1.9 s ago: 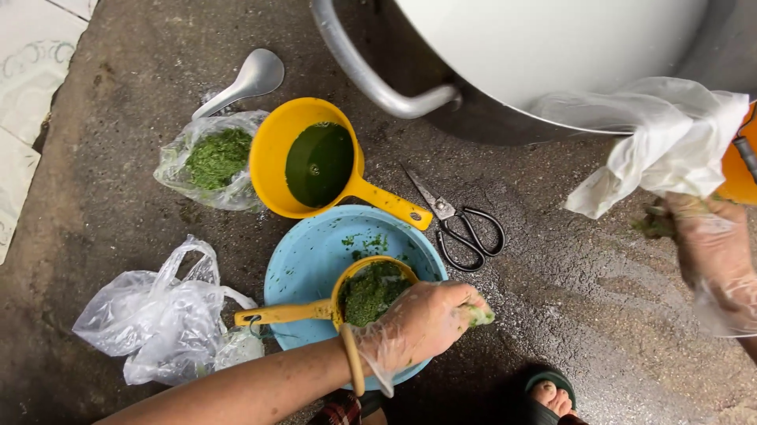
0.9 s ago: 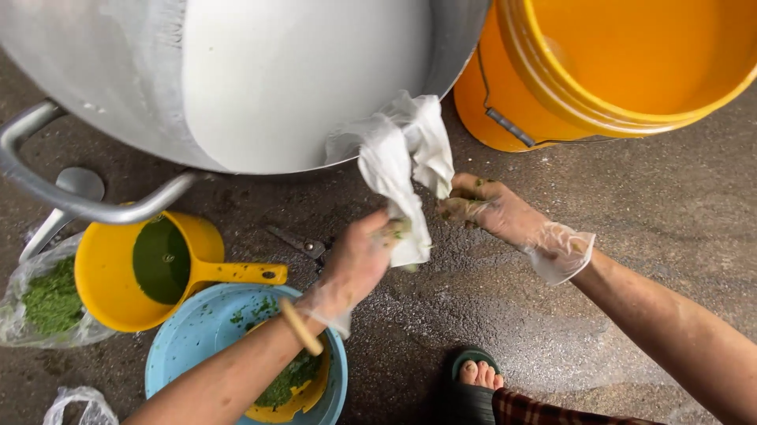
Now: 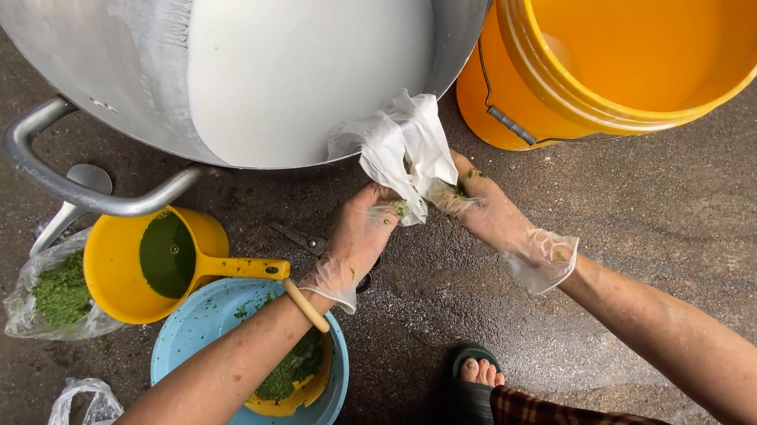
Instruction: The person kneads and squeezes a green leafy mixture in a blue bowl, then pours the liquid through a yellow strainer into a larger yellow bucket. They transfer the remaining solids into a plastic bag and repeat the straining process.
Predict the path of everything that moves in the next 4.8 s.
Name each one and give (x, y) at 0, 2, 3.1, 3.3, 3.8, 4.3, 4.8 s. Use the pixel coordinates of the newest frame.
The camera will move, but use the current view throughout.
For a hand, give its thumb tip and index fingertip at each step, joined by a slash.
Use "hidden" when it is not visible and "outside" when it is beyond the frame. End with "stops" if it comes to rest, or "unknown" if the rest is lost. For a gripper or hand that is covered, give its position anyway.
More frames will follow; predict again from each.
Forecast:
white straining cloth: (402, 151) hidden (422, 137) (415, 145) (417, 146) (360, 178) (339, 196)
large yellow-orange bucket: (609, 65) (609, 65) (609, 65) (609, 65) (609, 65) (609, 65) (538, 99)
left hand: (399, 203)/(403, 193) (346, 376)/(348, 374) (432, 223)/(424, 176) (435, 208)/(432, 176) (458, 186)/(440, 159) (365, 222)/(383, 202) (350, 238)/(372, 219)

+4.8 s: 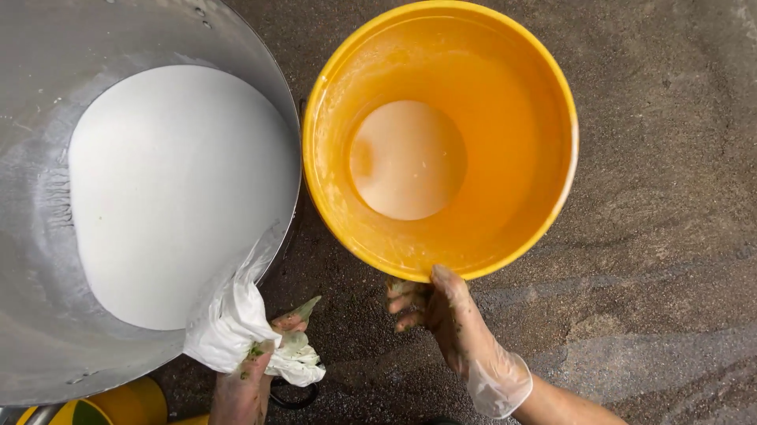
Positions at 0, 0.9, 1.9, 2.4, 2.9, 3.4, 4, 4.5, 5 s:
white straining cloth: (242, 328) (273, 300) (314, 291) stops
large yellow-orange bucket: (438, 144) (485, 126) stops
large yellow dipper with handle: (101, 407) (101, 407) (101, 407) (101, 407) outside (117, 390) (101, 404) (115, 388) (121, 387)
left hand: (275, 355)/(293, 328) (305, 394)/(303, 343) outside outside outside outside outside outside outside
right hand: (438, 264)/(402, 273) (319, 350)/(320, 353) (275, 387)/(287, 372) (239, 361)/(229, 364) outside (205, 384)/(203, 391) outside/(199, 423) (201, 409)/(211, 404) (207, 403)/(216, 394)

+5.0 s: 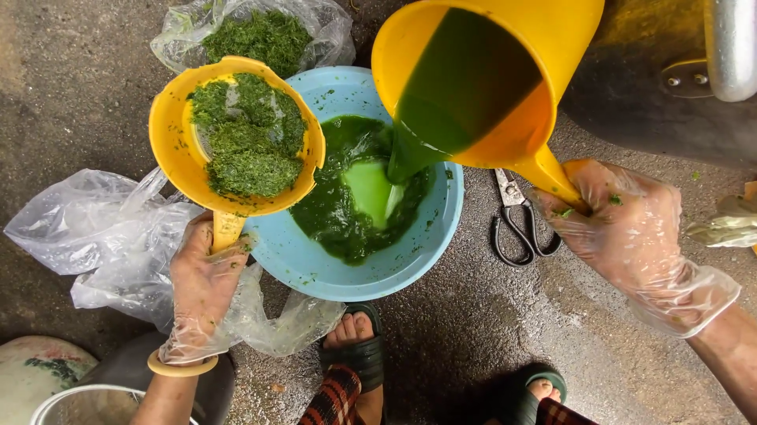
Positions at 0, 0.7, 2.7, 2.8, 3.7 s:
large yellow dipper with handle: (479, 80) (426, 94) (424, 69) (420, 88) (436, 111)
small yellow strainer with handle: (237, 137) (230, 131) hidden outside outside
left hand: (229, 243)/(229, 217) (253, 242)/(235, 220) unknown
right hand: (546, 189)/(565, 191) (518, 203)/(544, 191) (527, 228)/(537, 215) (533, 236)/(540, 224) (516, 240)/(506, 202)

